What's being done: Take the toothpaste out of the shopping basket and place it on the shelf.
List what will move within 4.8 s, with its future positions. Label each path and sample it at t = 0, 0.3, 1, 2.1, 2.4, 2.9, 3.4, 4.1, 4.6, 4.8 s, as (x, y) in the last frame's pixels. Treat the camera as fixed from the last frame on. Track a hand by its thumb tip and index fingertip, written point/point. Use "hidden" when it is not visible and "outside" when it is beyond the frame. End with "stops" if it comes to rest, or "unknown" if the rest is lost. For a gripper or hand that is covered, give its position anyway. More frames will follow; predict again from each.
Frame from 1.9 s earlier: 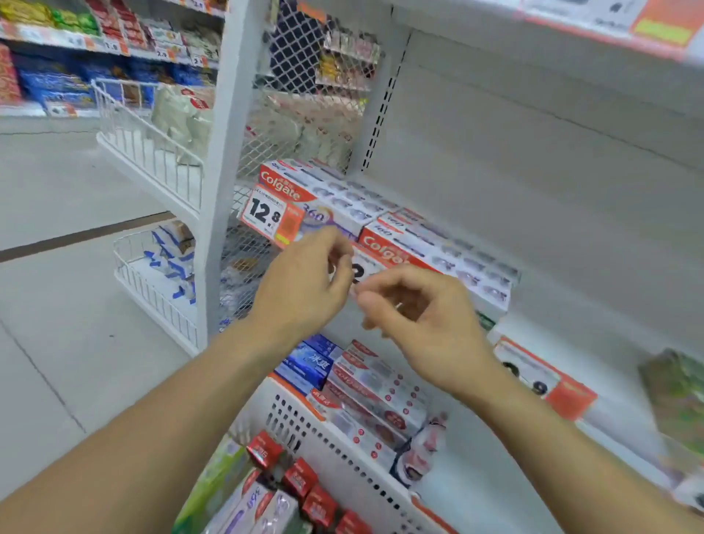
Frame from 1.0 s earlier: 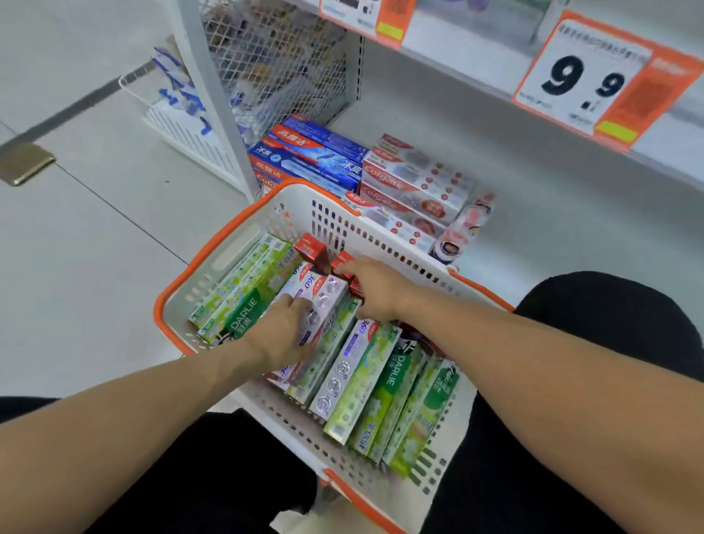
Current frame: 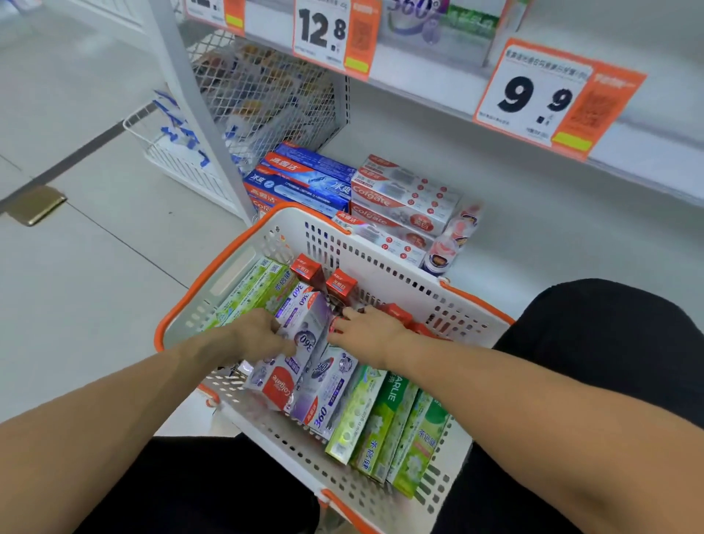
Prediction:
Colgate 360 toothpaste box with purple stripe: (292, 347) (277, 307) (228, 55) outside outside (372, 1) outside outside outside outside
Colgate 360 toothpaste box with green stripe: (318, 374) (353, 334) hidden outside outside outside outside outside stops
left hand: (297, 351)/(284, 348) (286, 299)/(279, 297) (239, 39)/(272, 70) outside outside outside outside outside outside outside
right hand: (357, 346)/(327, 331) (346, 318)/(376, 316) (400, 115)/(374, 111) outside outside outside (365, 3)/outside outside outside outside

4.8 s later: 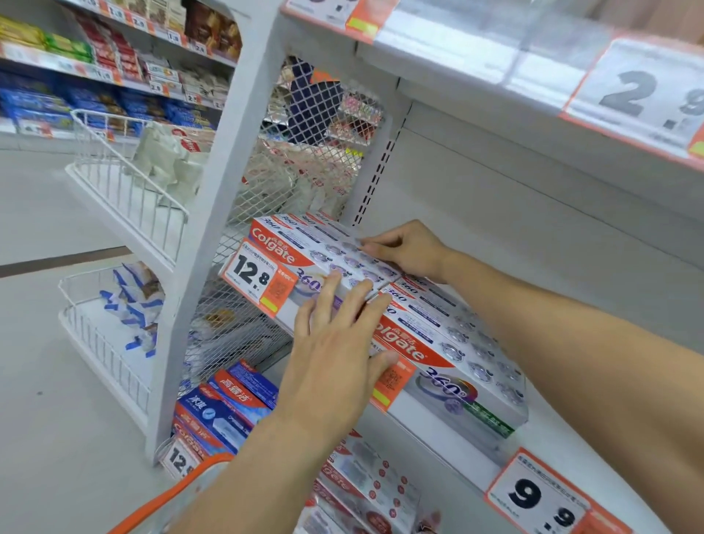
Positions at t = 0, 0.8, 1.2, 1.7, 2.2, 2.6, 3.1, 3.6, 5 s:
left hand: (401, 343)/(391, 283) (403, 346)/(389, 284) (404, 353)/(395, 286) outside outside outside outside outside outside
right hand: (364, 250)/(364, 246) (401, 265)/(403, 258) (407, 296)/(414, 275) outside outside outside outside outside outside

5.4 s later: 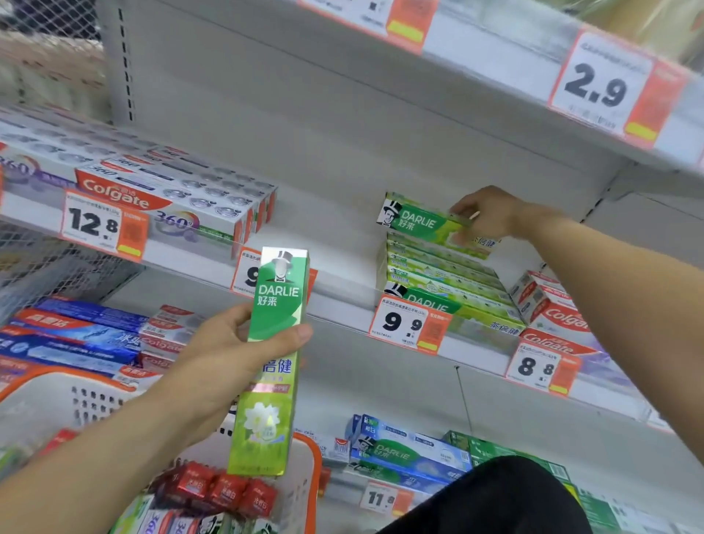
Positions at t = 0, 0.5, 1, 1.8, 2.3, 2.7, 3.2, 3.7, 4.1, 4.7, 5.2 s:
green Darlie toothpaste box: (438, 226) (439, 238) (430, 239) (430, 239) (430, 239) hidden hidden hidden hidden hidden hidden
green Darlie toothpaste box: (271, 361) (258, 347) (264, 350) (255, 301) (316, 281) (415, 235) (446, 228) (450, 233) (448, 233) (442, 233) (452, 240)
left hand: (308, 337)/(300, 315) (295, 325)/(287, 308) (309, 322)/(289, 313) (255, 265)/(239, 260) (245, 268)/(252, 258) (350, 231)/(348, 216) (399, 233)/(407, 226) (391, 236)/(406, 238) (392, 235)/(401, 227) (391, 230)/(383, 210) (254, 333)/(257, 336)
right hand: (452, 241)/(452, 217) (457, 255)/(452, 232) (428, 213)/(423, 204) (283, 330)/(277, 348) (351, 333)/(368, 271) (439, 261)/(443, 228) (456, 242)/(461, 221) (469, 258)/(468, 240) (465, 257)/(462, 239) (464, 256)/(471, 228) (266, 321)/(266, 305)

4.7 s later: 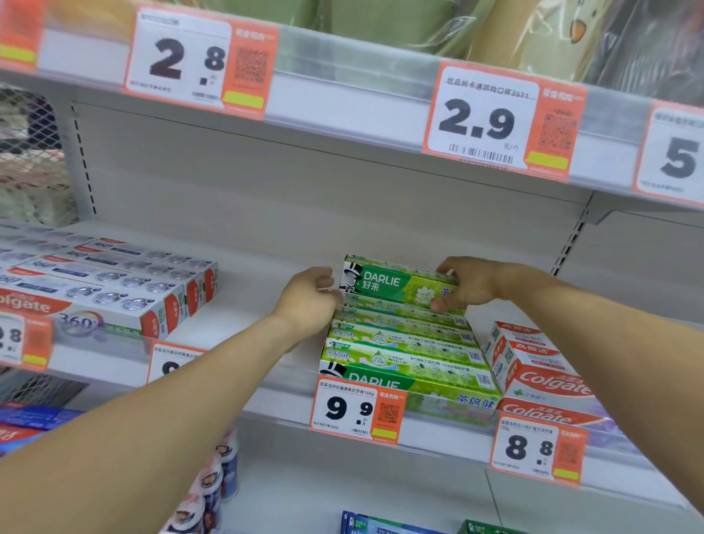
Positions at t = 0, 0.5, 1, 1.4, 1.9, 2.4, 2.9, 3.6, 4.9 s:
left hand: (338, 293)/(332, 271) (152, 451)/(154, 455) outside outside outside outside outside outside outside
right hand: (430, 309)/(438, 274) (153, 439)/(160, 415) outside outside outside outside outside outside outside

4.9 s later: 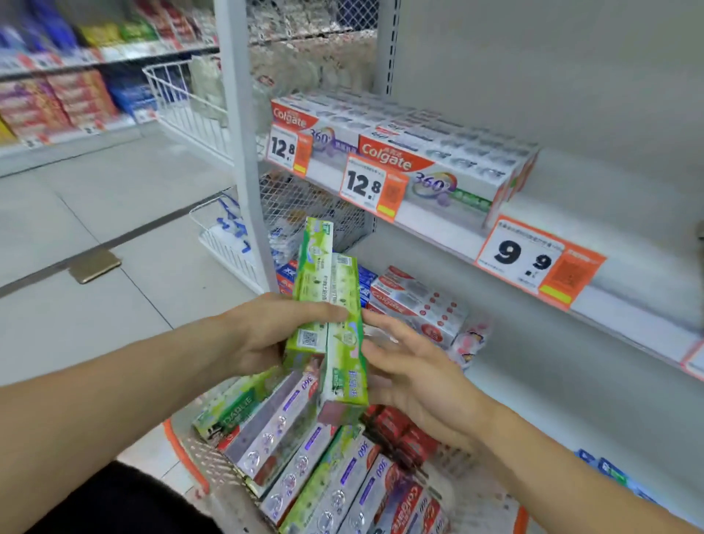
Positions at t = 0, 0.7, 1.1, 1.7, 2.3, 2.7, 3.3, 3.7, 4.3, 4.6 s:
green Darlie toothpaste box: (311, 288) (333, 310) (305, 317) (568, 202) outside outside outside outside outside outside
green Darlie toothpaste box: (345, 339) (341, 375) (380, 353) (691, 268) outside outside stops
left hand: (349, 325)/(349, 323) (333, 346)/(344, 341) (321, 352)/(324, 351) (616, 317)/(541, 222) outside outside outside/(689, 138) outside outside outside
right hand: (359, 351)/(346, 323) (406, 323)/(397, 292) (421, 316)/(437, 305) outside outside outside outside outside outside outside

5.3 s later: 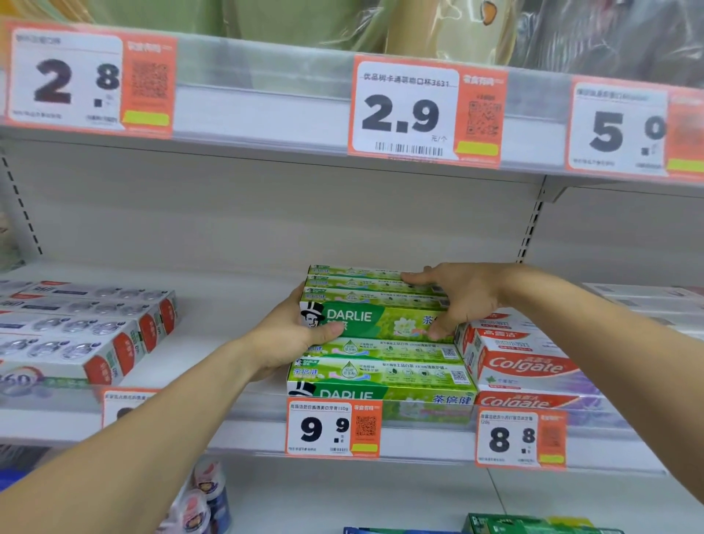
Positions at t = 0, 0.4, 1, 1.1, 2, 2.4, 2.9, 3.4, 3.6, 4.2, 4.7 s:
green Darlie toothpaste box: (377, 315) (377, 315) (306, 323) stops
left hand: (344, 331)/(339, 295) (332, 322)/(304, 286) outside outside outside outside outside outside outside outside outside/(20, 445)
right hand: (428, 337)/(400, 273) (415, 327)/(397, 257) outside outside outside outside outside/(25, 515) outside outside outside (46, 484)/(87, 400)

